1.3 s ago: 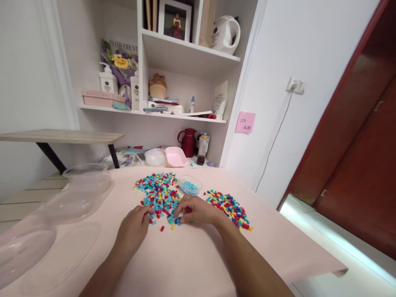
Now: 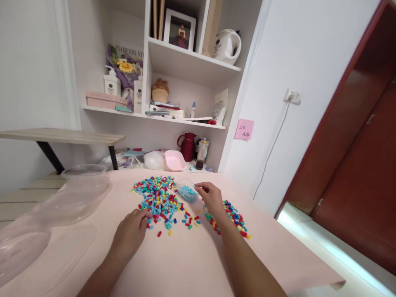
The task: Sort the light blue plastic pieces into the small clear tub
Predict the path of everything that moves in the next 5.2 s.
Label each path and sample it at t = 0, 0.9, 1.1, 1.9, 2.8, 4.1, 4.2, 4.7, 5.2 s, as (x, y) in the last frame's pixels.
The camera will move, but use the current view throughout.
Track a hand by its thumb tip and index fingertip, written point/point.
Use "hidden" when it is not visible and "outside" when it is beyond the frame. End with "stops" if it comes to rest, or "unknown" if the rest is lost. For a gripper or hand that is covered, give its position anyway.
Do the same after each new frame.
light blue plastic piece: (168, 225) (168, 225) (169, 223) (185, 195) hidden hidden hidden hidden hidden
light blue plastic piece: hidden hidden hidden hidden hidden (174, 223) (173, 217) (191, 185) hidden
right hand: (195, 188)/(194, 188) (175, 221)/(171, 218) (174, 225)/(170, 221) (188, 197)/(185, 198) (173, 221)/(166, 225) (175, 227)/(171, 222) (176, 218)/(173, 213) (195, 188)/(190, 186) (176, 229)/(166, 229)

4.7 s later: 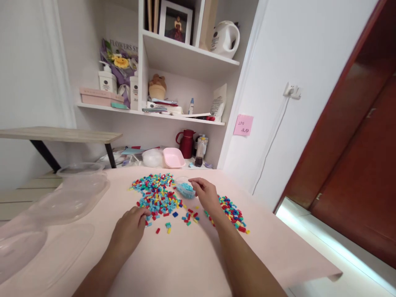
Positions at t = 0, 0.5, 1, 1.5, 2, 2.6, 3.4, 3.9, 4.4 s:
light blue plastic piece: (168, 225) (168, 225) (170, 226) (183, 189) hidden hidden hidden hidden hidden
left hand: (143, 217)/(151, 217) (143, 218)/(152, 217) (143, 218)/(151, 217) (142, 218)/(151, 218) (143, 218)/(152, 218) (135, 214)/(144, 209) (133, 218)/(141, 215) (147, 222)/(158, 223) (135, 212)/(142, 208)
right hand: (193, 185)/(188, 183) (174, 226)/(164, 226) (174, 230)/(166, 227) (183, 192)/(182, 189) (189, 188)/(187, 181) (158, 225)/(145, 221) (176, 202)/(173, 205) (173, 207)/(169, 210) (172, 216)/(172, 216)

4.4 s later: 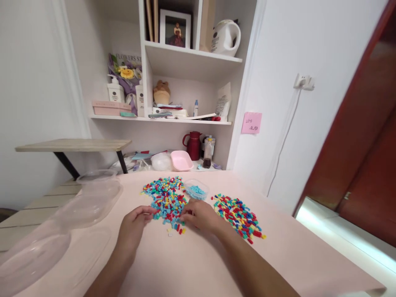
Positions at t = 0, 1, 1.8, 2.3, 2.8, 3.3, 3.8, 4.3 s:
light blue plastic piece: hidden (182, 219) (198, 184) hidden hidden hidden hidden hidden
light blue plastic piece: hidden hidden hidden hidden hidden hidden (179, 221) (194, 191)
left hand: (147, 215)/(153, 211) (140, 207)/(145, 202) (140, 207)/(146, 203) (141, 208)/(147, 204) (143, 208)/(149, 205) (147, 209)/(153, 207) stops
right hand: (183, 219)/(182, 219) (182, 225)/(181, 219) (199, 185)/(198, 183) (192, 196)/(188, 199) (188, 215)/(176, 221) (192, 213)/(182, 216) (184, 222)/(177, 223) (196, 193)/(194, 194)

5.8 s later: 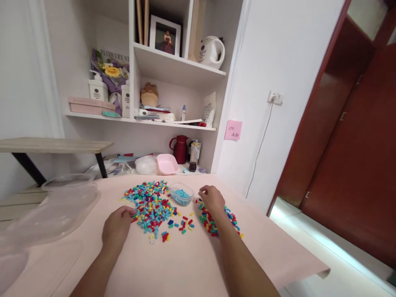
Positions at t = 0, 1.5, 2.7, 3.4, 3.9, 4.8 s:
right hand: (200, 193)/(199, 192) (189, 190)/(185, 188) (185, 192)/(181, 192) (175, 199)/(169, 200) (160, 228)/(154, 232) (168, 229)/(166, 235)

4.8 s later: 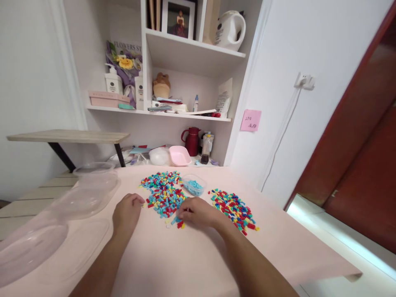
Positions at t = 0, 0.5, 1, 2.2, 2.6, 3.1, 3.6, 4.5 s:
right hand: (183, 215)/(180, 221) (182, 217)/(174, 217) (199, 180)/(199, 176) (179, 232)/(171, 224) (178, 228)/(173, 223) (206, 176)/(204, 172) (179, 208)/(173, 211) (183, 198)/(179, 198)

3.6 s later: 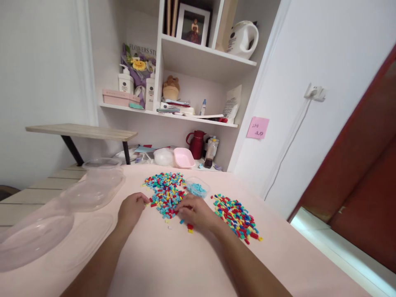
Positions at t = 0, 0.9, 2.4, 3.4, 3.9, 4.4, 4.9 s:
light blue plastic piece: hidden hidden hidden hidden (187, 209) (189, 206) (196, 190)
right hand: (182, 209)/(176, 212) (186, 200)/(182, 200) (195, 204)/(188, 206) (192, 211)/(188, 211) (191, 209)/(188, 211) (193, 207)/(190, 208) (198, 191)/(196, 193)

